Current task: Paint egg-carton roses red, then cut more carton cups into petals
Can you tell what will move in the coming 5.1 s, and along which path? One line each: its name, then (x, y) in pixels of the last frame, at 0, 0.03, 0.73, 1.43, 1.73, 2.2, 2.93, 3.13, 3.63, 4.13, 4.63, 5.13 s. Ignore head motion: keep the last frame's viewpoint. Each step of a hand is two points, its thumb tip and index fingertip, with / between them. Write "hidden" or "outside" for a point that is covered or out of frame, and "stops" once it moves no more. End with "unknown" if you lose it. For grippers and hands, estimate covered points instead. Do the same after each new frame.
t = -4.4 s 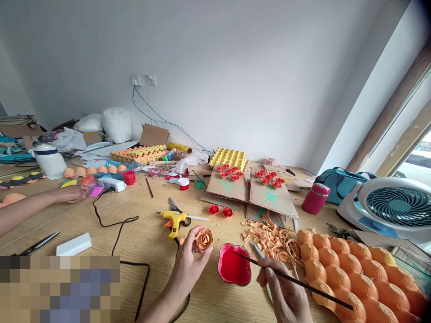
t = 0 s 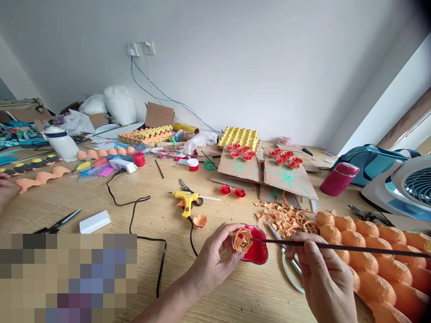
orange egg-carton rose: (242, 240) (243, 239) (245, 233) (251, 232) stops
long dark paintbrush: (340, 248) (335, 246) (346, 226) (348, 257) (350, 261) (349, 265) (344, 269) (351, 268) (336, 269) (351, 268) (349, 272) (333, 276)
left hand: (247, 252)/(247, 231) (247, 252)/(247, 231) (249, 246)/(250, 226) (252, 244)/(255, 225) stops
right hand: (306, 245)/(293, 240) (305, 245)/(292, 239) (301, 228)/(289, 231) (284, 242)/(278, 241) (285, 243)/(279, 247) (285, 242)/(279, 248) (286, 243)/(280, 248) (287, 242)/(281, 245) (289, 246)/(281, 247) (292, 244)/(281, 248) (290, 247)/(279, 250) (286, 252)/(274, 253)

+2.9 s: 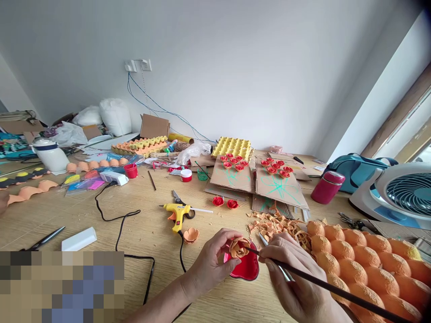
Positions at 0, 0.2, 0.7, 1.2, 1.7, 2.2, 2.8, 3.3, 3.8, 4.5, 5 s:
orange egg-carton rose: (239, 248) (239, 247) (239, 247) (240, 250) (240, 249) (240, 249) (237, 245) (233, 238) (233, 238) (234, 240) (235, 243)
long dark paintbrush: (323, 284) (330, 284) (316, 285) (328, 284) (327, 289) (313, 293) (336, 298) (269, 247) (261, 245) (325, 246) (332, 276)
left hand: (240, 261)/(243, 239) (241, 260)/(242, 240) (242, 262)/(242, 238) (241, 265)/(245, 240) (242, 264)/(246, 239) (241, 263)/(245, 239) (239, 259)/(243, 235) (236, 249)/(236, 228) (235, 250)/(235, 228) (236, 252)/(237, 231) (239, 256)/(240, 234)
right hand: (271, 259)/(264, 265) (272, 257)/(265, 262) (274, 262)/(264, 263) (275, 260)/(264, 265) (274, 263)/(262, 267) (270, 268)/(258, 271) (280, 270)/(270, 276) (258, 259)/(261, 275) (257, 261)/(263, 277) (276, 249)/(269, 253) (272, 260)/(263, 260)

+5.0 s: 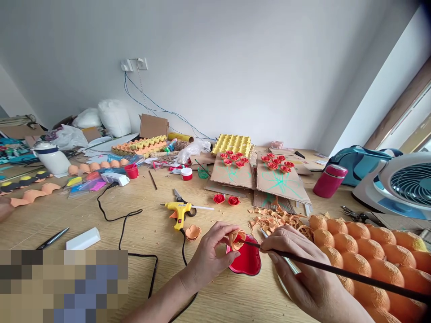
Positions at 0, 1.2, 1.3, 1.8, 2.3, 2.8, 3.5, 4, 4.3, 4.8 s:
orange egg-carton rose: (236, 240) (236, 238) (235, 237) (236, 237) (234, 233) (221, 225) (224, 230) (224, 229) (227, 233) (228, 240)
long dark paintbrush: (335, 270) (268, 292) (268, 286) (298, 280) (343, 258) (286, 253) (289, 250) (327, 259) (311, 254) (302, 251)
left hand: (241, 252)/(241, 231) (239, 251)/(241, 229) (240, 251)/(240, 228) (238, 250)/(239, 229) (231, 242)/(236, 228) (222, 231)/(221, 218) (225, 237)/(223, 225) (223, 240)/(225, 222) (224, 242)/(229, 226) (223, 244)/(234, 240)
right hand: (273, 255)/(263, 255) (262, 275)/(243, 278) (263, 272)/(245, 277) (274, 265)/(258, 265) (290, 249)/(278, 248) (268, 253)/(264, 259) (271, 256)/(268, 264) (281, 250)/(273, 248) (274, 246)/(265, 244) (268, 245)/(262, 243)

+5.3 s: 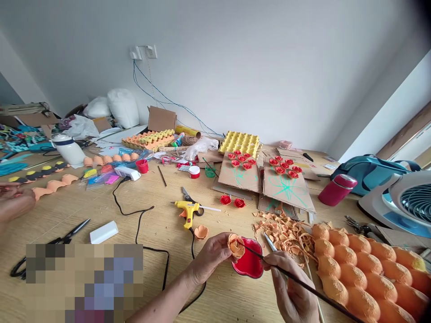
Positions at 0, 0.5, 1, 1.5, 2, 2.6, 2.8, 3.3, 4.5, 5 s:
long dark paintbrush: (301, 283) (288, 289) (300, 297) (308, 294) (312, 288) (311, 293) (309, 295) (299, 296) (281, 259) (320, 282)
left hand: (232, 251)/(241, 244) (234, 249)/(242, 245) (239, 255)/(243, 249) (238, 254)/(243, 255) (237, 254)/(243, 254) (234, 250)/(242, 247) (235, 251)/(242, 245) (235, 250)/(239, 241) (236, 252)/(234, 232) (235, 254)/(238, 235)
right hand: (273, 268)/(265, 266) (271, 277)/(261, 274) (268, 274)/(259, 272) (269, 273)/(260, 271) (273, 271)/(264, 269) (271, 272)/(263, 268) (271, 272)/(263, 271) (268, 272)/(260, 273) (265, 265)/(267, 275) (280, 265)/(274, 263)

